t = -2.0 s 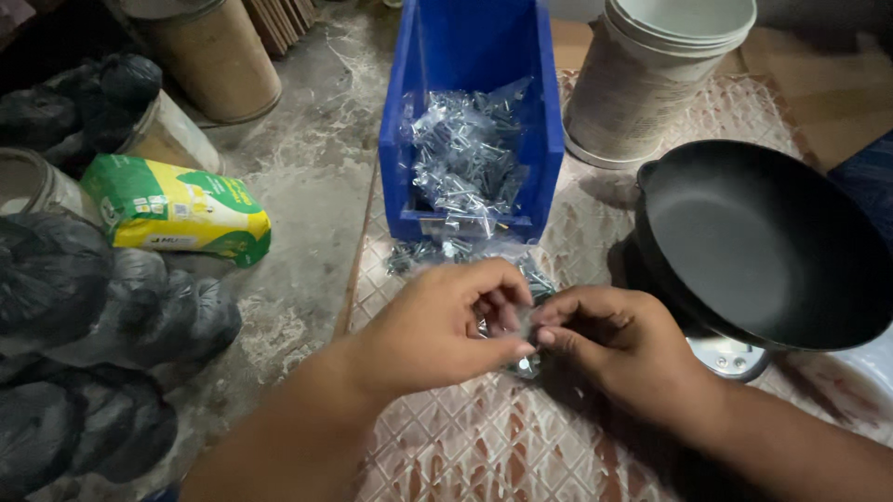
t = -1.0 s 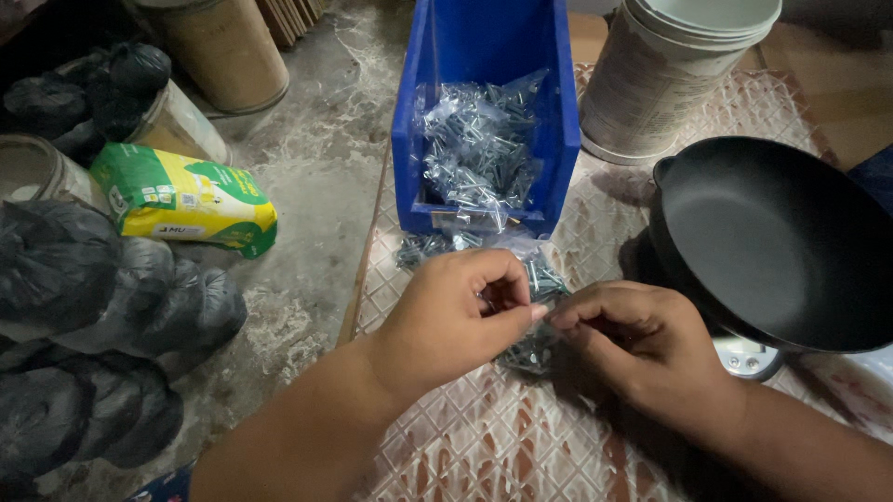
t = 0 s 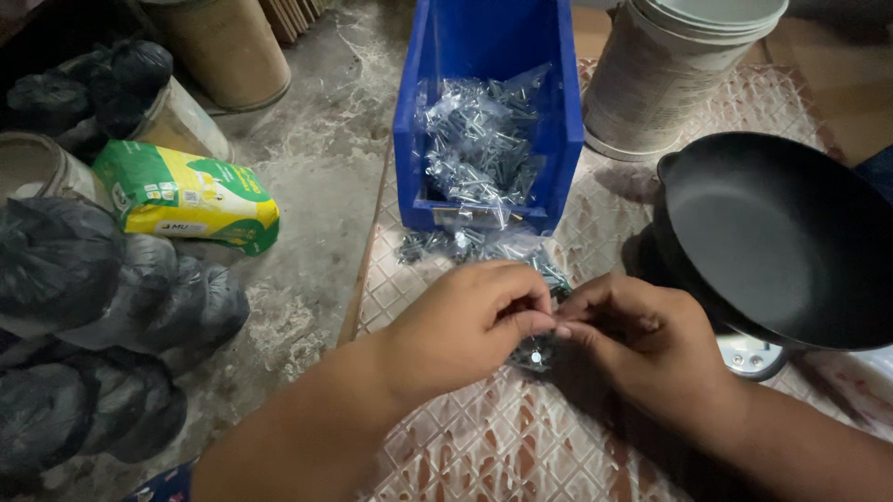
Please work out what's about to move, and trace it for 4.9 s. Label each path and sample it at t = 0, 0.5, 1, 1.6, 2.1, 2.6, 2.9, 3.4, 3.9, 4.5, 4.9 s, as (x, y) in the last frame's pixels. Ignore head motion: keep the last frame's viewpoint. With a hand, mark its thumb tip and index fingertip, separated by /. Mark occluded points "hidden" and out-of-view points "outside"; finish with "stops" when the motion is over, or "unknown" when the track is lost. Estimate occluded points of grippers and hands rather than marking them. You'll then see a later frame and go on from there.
small clear bag of screws: (534, 346) (538, 348) (538, 347) (541, 349) (536, 348) (537, 348) (544, 341) (542, 349) (539, 351) (549, 312) (530, 303)
green and metal stapler: hidden hidden hidden hidden hidden hidden hidden (558, 302) (558, 302) (570, 315) (577, 323)
left hand: (552, 320)/(541, 322) (539, 331)/(548, 325) (535, 320)/(545, 323) (527, 326)/(552, 332) (529, 326)/(536, 328) (512, 323)/(530, 334) (509, 321)/(529, 336) (517, 334)/(547, 349) (538, 335)/(532, 339) (550, 299)/(550, 304) (531, 294)/(532, 297)
right hand: (558, 331)/(562, 328) (555, 331)/(560, 332) (556, 328)/(562, 339) (560, 333)/(557, 337) (549, 332)/(553, 333) (564, 331)/(561, 341) (603, 319)/(585, 321) (551, 349)/(551, 339) (556, 346)/(563, 350) (572, 320)/(577, 321) (575, 368)/(583, 288)

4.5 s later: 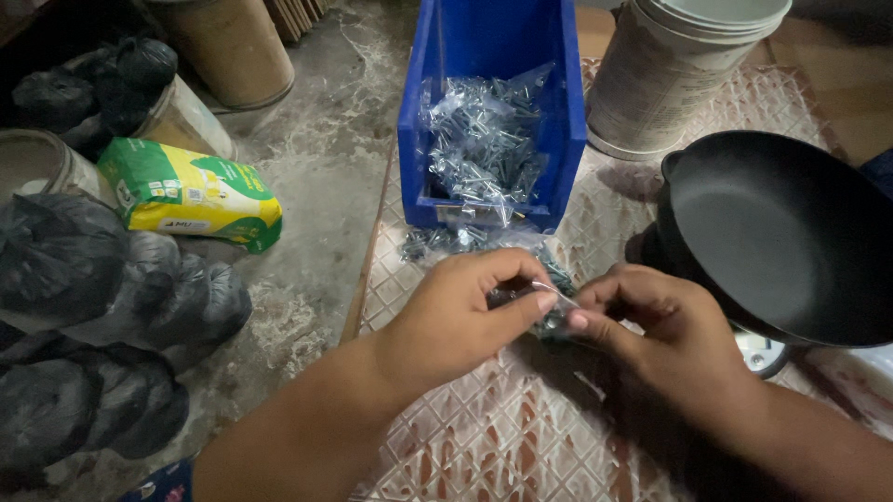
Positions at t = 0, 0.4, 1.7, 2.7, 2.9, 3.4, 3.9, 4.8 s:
small clear bag of screws: (550, 311) (530, 302) (529, 327) (541, 340) (547, 344) (536, 337) (518, 309) (465, 148)
green and metal stapler: (571, 314) (578, 322) (570, 348) (579, 349) (580, 351) (577, 347) (590, 340) (578, 343)
left hand: (550, 297)/(550, 303) (531, 293)/(533, 296) (551, 328)/(555, 331) (569, 379)/(555, 330) (565, 376)/(557, 332) (558, 390)/(569, 326) (536, 332)/(549, 282) (469, 207)/(475, 174)
right hand: (572, 319)/(577, 320) (575, 367)/(584, 288) (553, 385)/(563, 331) (566, 370)/(595, 355) (566, 375)/(611, 375) (571, 374)/(584, 345) (577, 377)/(599, 326) (565, 378)/(585, 332)

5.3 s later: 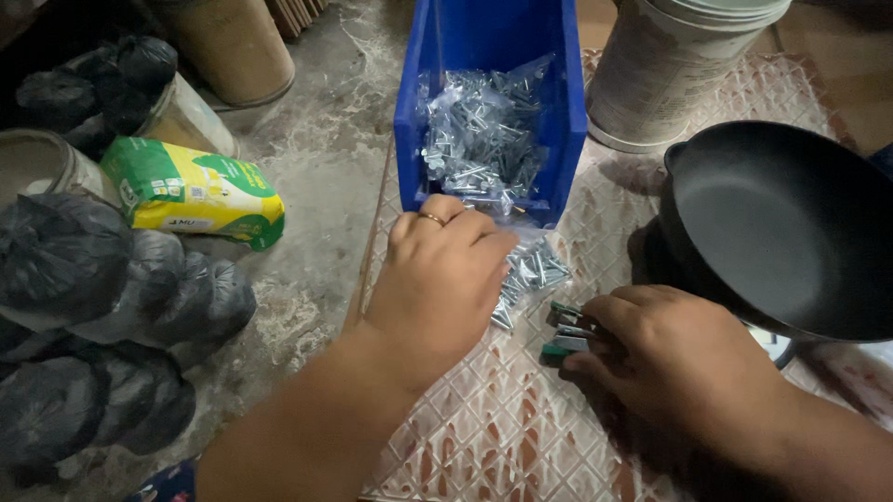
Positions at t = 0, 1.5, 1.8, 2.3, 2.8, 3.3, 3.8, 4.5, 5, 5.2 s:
small clear bag of screws: (502, 296) (533, 349) (534, 348) (520, 348) (520, 348) (524, 352) stops
green and metal stapler: (575, 335) (575, 293) (575, 293) hidden hidden hidden hidden hidden hidden hidden
left hand: (501, 263)/(514, 244) (560, 351)/(559, 297) (540, 312)/(544, 321) (534, 292)/(552, 298) (541, 306)/(551, 305) (553, 320)/(549, 299) (553, 316)/(549, 309) (535, 304)/(528, 308) (541, 322)/(551, 311) (554, 322)/(549, 318)
right hand: (571, 368)/(595, 335) (561, 336)/(564, 345) (558, 334)/(580, 335) (559, 349)/(544, 340) (548, 345)/(539, 331) (557, 338)/(543, 326) (550, 328)/(551, 311) (553, 315)/(551, 313) (552, 314)/(546, 305) (554, 312)/(553, 310)

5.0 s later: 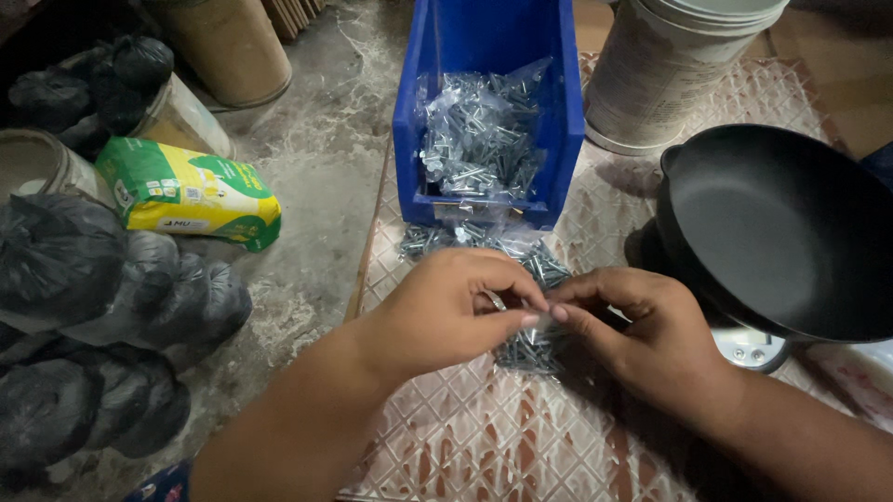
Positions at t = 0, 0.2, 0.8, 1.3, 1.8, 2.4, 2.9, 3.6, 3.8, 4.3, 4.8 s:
left hand: (541, 322)/(551, 311) (554, 323)/(549, 318) (549, 324)/(546, 315) (525, 313)/(543, 319) (541, 321)/(541, 315) (527, 314)/(538, 320) (519, 321)/(539, 330) (544, 345)/(540, 337) (537, 342)/(541, 333) (526, 335)/(537, 335) (520, 332)/(537, 343)
right hand: (552, 314)/(546, 306) (553, 312)/(552, 310) (554, 321)/(560, 314) (562, 316)/(561, 327) (555, 324)/(559, 326) (556, 324)/(552, 326) (571, 339)/(552, 334) (542, 351)/(551, 341) (541, 352)/(550, 340) (540, 346)/(555, 344) (538, 344)/(551, 349)

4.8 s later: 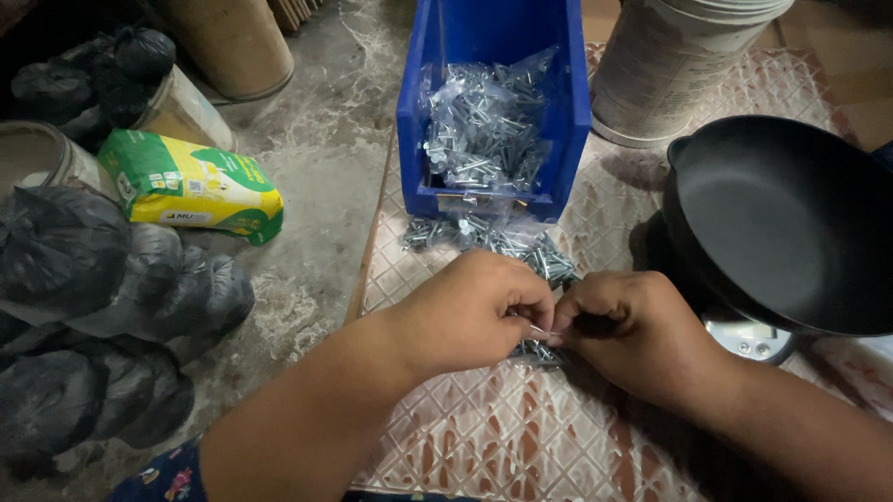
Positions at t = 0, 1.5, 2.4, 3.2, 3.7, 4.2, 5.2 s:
small clear bag of screws: (539, 346) (543, 341) (548, 339) (544, 307) (540, 305) (533, 309) (526, 312)
green and metal stapler: hidden hidden hidden hidden hidden (582, 310) (572, 336)
left hand: (524, 324)/(542, 335) (524, 316)/(543, 326) (548, 324)/(544, 306) (541, 290)/(540, 292) (545, 280)/(540, 286) (533, 284)/(530, 295) (545, 314)/(551, 311)
right hand: (543, 336)/(555, 341) (568, 322)/(566, 333) (563, 318)/(562, 321) (572, 302)/(578, 312) (567, 304)/(561, 302) (564, 359)/(586, 276) (562, 374)/(572, 316)

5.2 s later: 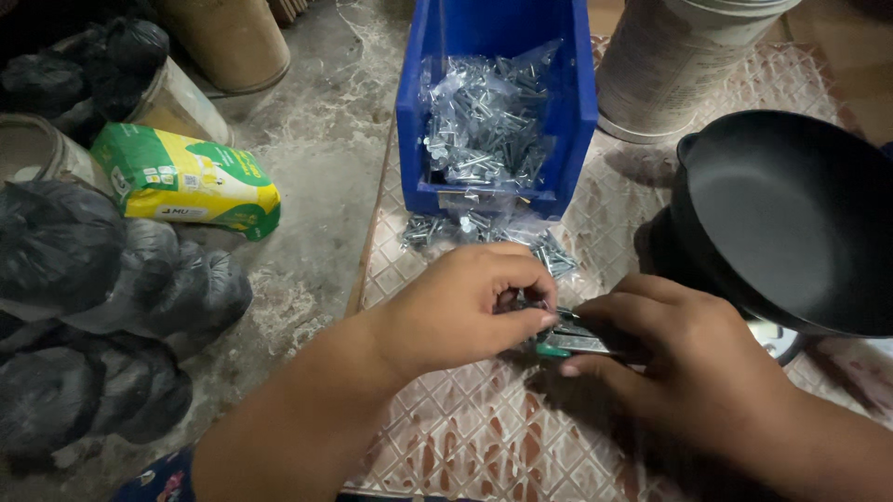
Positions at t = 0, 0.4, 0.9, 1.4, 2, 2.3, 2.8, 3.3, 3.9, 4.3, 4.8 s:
small clear bag of screws: (527, 314) (531, 318) (533, 327) (543, 334) (529, 319) (526, 282) (482, 103) (493, 75) stops
small clear bag of screws: (540, 248) (540, 248) (540, 248) (540, 248) (540, 248) (540, 248) (540, 248) (540, 248) (562, 268) (564, 281) (559, 314)
green and metal stapler: (575, 339) (575, 343) (580, 343) (589, 347) (595, 333) (597, 331) (586, 327) (583, 331) (595, 315) (597, 295) (602, 273)
left hand: (548, 317)/(554, 314) (554, 327)/(559, 327) (554, 372)/(558, 316) (570, 369)/(542, 332) (539, 356)/(564, 306) (544, 321)/(550, 254) (507, 224)/(477, 106) (507, 241)/(542, 221) (509, 238)/(538, 244) (539, 246)/(554, 246) (564, 292)/(568, 272)
right hand: (565, 378)/(575, 319) (564, 370)/(583, 340) (571, 368)/(584, 338) (578, 368)/(596, 350) (585, 364)/(600, 327) (580, 366)/(605, 318) (575, 357)/(589, 309) (577, 362)/(598, 315) (598, 352)/(624, 315) (591, 334)/(600, 261) (581, 320)/(585, 325)

